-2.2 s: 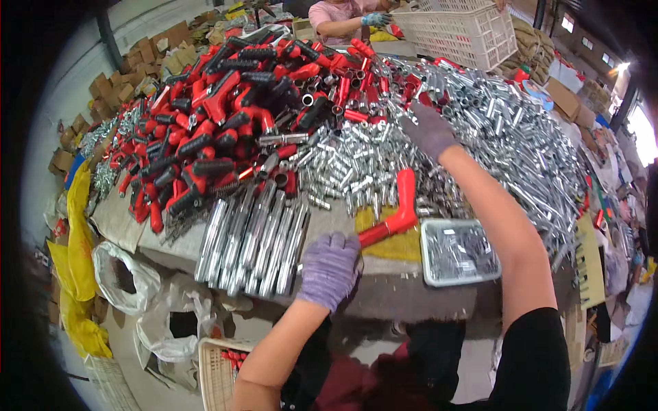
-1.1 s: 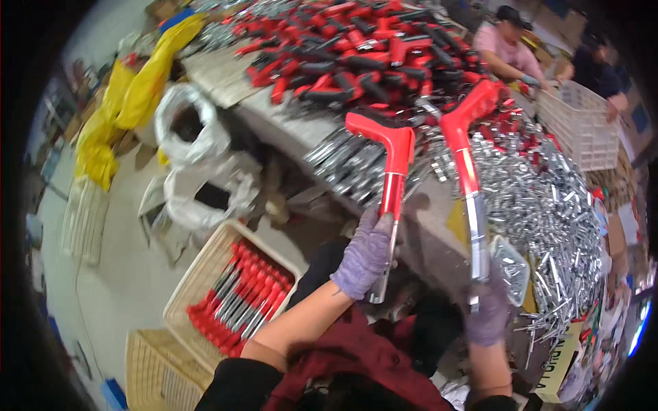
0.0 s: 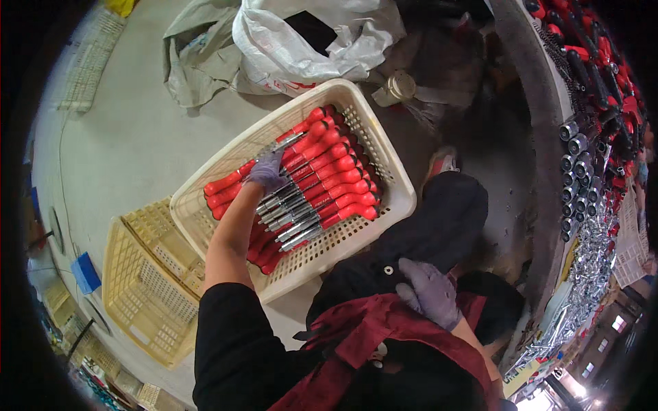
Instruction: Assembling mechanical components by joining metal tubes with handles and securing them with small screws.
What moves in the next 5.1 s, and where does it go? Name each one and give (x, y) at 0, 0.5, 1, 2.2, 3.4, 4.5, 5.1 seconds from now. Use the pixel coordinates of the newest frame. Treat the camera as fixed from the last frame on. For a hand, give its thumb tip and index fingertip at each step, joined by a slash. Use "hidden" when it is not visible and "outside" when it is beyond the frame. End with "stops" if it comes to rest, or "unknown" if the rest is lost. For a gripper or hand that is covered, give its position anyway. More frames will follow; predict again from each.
red-handled metal tool: hidden hidden (619, 214) (281, 140) hidden hidden hidden
red-handled metal tool: hidden hidden hidden hidden (610, 200) (592, 266) (591, 265)
red-handled metal tool: hidden hidden hidden hidden hidden (640, 242) (607, 239)
left hand: (290, 175)/(283, 144) (330, 147)/(310, 120) (324, 114)/(309, 104) (284, 157)/(277, 138) (545, 306)/(548, 275) (603, 247)/(594, 245) (601, 235)/(596, 236)
right hand: (400, 288)/(405, 261) (402, 285)/(407, 261) (609, 233)/(613, 227) (475, 311)/(475, 295) (611, 220)/(611, 215) (624, 240)/(627, 234) (619, 213)/(618, 211)

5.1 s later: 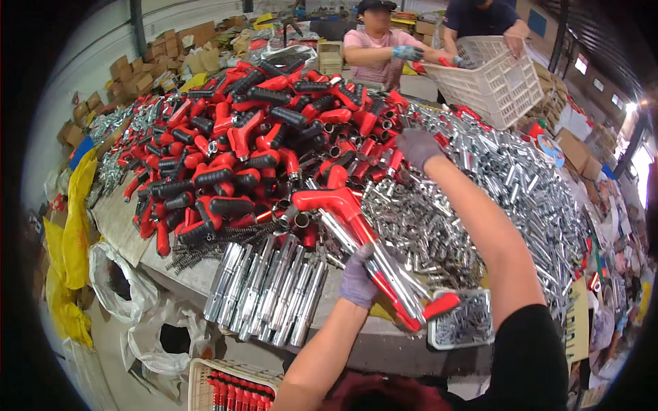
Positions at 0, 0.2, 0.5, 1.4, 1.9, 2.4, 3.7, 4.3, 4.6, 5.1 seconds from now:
red-handled metal tool: (380, 283) (354, 282) (365, 276) outside outside outside stops
red-handled metal tool: (365, 234) (347, 240) (354, 238) (264, 382) outside outside stops
red-handled metal tool: hidden hidden (398, 153) (327, 371) (276, 397) (247, 408) (238, 409) stops
left hand: (355, 248)/(368, 245) (365, 252)/(382, 244) (358, 249)/(379, 240) outside/(260, 396) outside outside outside outside outside outside
right hand: (387, 154)/(389, 151) (395, 133)/(400, 131) (397, 127)/(396, 128) outside/(285, 406) outside outside (396, 278)/(383, 253) outside outside outside/(353, 407)

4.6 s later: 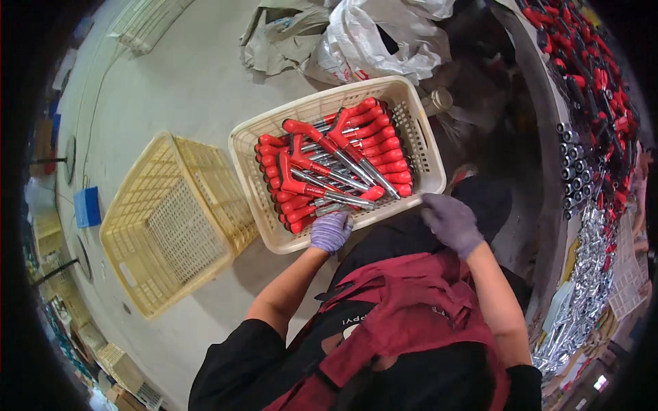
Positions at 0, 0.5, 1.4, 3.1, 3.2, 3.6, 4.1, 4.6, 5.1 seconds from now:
red-handled metal tool: (334, 189) (334, 189) (334, 189) (320, 189) (319, 189) (333, 188) (283, 177) (290, 173) (290, 173)
red-handled metal tool: (315, 191) (311, 189) (310, 158) hidden hidden hidden hidden hidden hidden
left hand: (351, 220)/(344, 217) (349, 204)/(352, 190) (363, 218)/(359, 211) (364, 194)/(364, 177) (360, 195)/(365, 180) (363, 196)/(365, 186) (267, 144)/(270, 145) (337, 214)/(332, 206) (521, 233)/(530, 219)
right hand: (428, 213)/(426, 199) (493, 285)/(496, 278) (478, 282)/(479, 275) (464, 282)/(467, 274) (464, 282)/(467, 273) (460, 280)/(460, 271) (454, 280)/(457, 269) (469, 287)/(473, 279) (536, 313)/(540, 309)

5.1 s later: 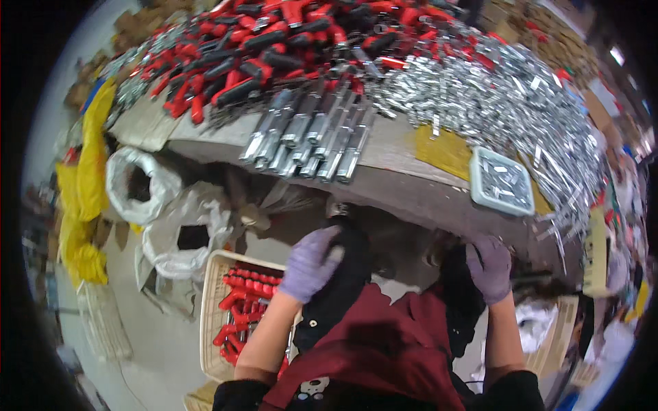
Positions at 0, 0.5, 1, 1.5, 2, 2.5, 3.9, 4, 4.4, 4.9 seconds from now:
slim steel rod: hidden hidden hidden hidden hidden hidden (474, 239) (478, 239) (478, 245) (419, 178)
left hand: (336, 254)/(329, 232) (304, 313)/(291, 298) (392, 373)/(412, 354) (470, 317)/(504, 293) (378, 187)/(383, 174) (449, 189)/(441, 160) (479, 252)/(482, 230) (480, 255)/(485, 232) (471, 259)/(479, 238) (426, 174)/(426, 168)
right hand: (466, 249)/(467, 237) (423, 184)/(425, 170) (421, 210)/(422, 192) (521, 220)/(524, 207) (525, 156)/(526, 152) (531, 155)/(533, 149) (484, 239)/(456, 246) (487, 241)/(465, 255) (490, 248)/(477, 257) (530, 154)/(530, 148)

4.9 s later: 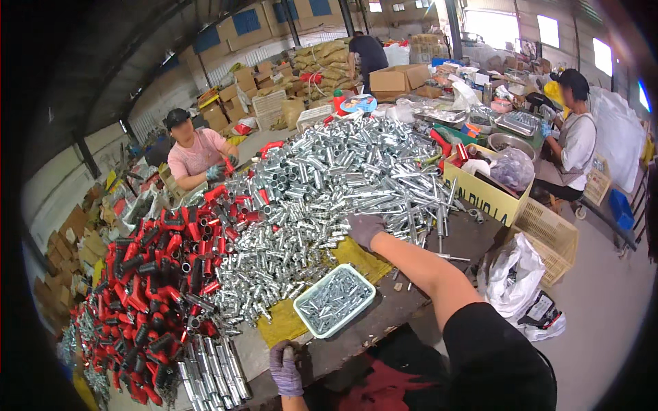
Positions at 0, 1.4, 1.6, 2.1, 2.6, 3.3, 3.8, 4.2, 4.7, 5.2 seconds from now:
slim steel rod: (289, 354) (342, 398) (352, 402) (343, 371) (309, 350) (288, 331) (290, 330) (269, 354) (270, 342) (276, 362)
short steel fitting: hidden hidden hidden hidden hidden (292, 236) (270, 302) (253, 325) (259, 324) (261, 333)
slotted chrome tube: (201, 304) (201, 304) (201, 304) (201, 304) (201, 304) (201, 304) (201, 304) (201, 304) (205, 296) (239, 297)
left hand: (290, 349)/(288, 344) (339, 393)/(335, 386) (341, 394)/(339, 383) (351, 383)/(328, 364) (298, 361)/(293, 342) (294, 341)/(289, 333) (300, 341)/(283, 340) (257, 353)/(260, 336) (267, 349)/(271, 335) (258, 356)/(275, 345)
right hand: (355, 227)/(354, 219) (344, 408)/(325, 395) (336, 392)/(347, 381) (315, 362)/(331, 360) (278, 324)/(292, 328) (286, 244)/(285, 233) (265, 306)/(268, 295) (247, 334)/(254, 326) (204, 303)/(210, 291) (220, 283)/(226, 272)

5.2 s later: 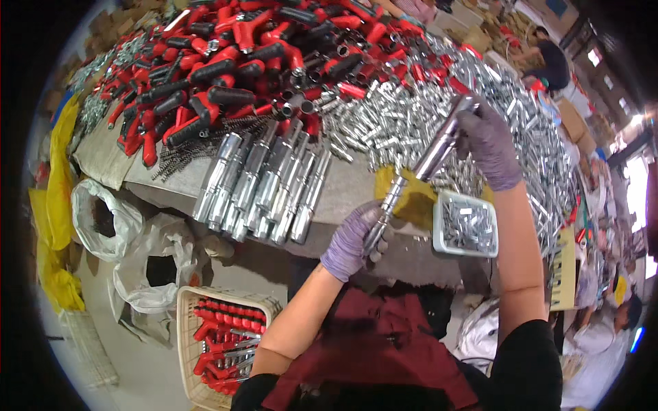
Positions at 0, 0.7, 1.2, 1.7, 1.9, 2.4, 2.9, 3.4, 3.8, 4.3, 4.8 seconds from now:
slim steel rod: (378, 228) (415, 331) hidden hidden hidden hidden hidden hidden hidden hidden hidden
slotted chrome tube: (442, 142) (430, 307) (435, 311) (417, 289) (413, 286) (417, 288) (424, 319) (397, 311) (346, 173) (349, 184) (336, 198)
small metal screw: hidden hidden hidden (460, 211) (466, 223) (426, 292) hidden hidden hidden hidden hidden
left hand: (375, 209)/(388, 208) (416, 302)/(428, 295) (445, 317)/(436, 297) (421, 303)/(422, 292) (417, 299)/(419, 288) (421, 301)/(418, 288) (418, 339)/(423, 309) (404, 321)/(407, 305) (353, 212)/(339, 177) (366, 208)/(362, 174) (402, 230)/(397, 200)
right hand: (457, 115)/(449, 107) (457, 264)/(448, 270) (451, 282)/(440, 281) (470, 213)/(468, 212) (469, 229)/(469, 224) (434, 295)/(437, 288) (432, 327)/(431, 310) (402, 304)/(403, 295) (417, 226)/(431, 196) (438, 199)/(447, 172) (430, 106)/(433, 97)

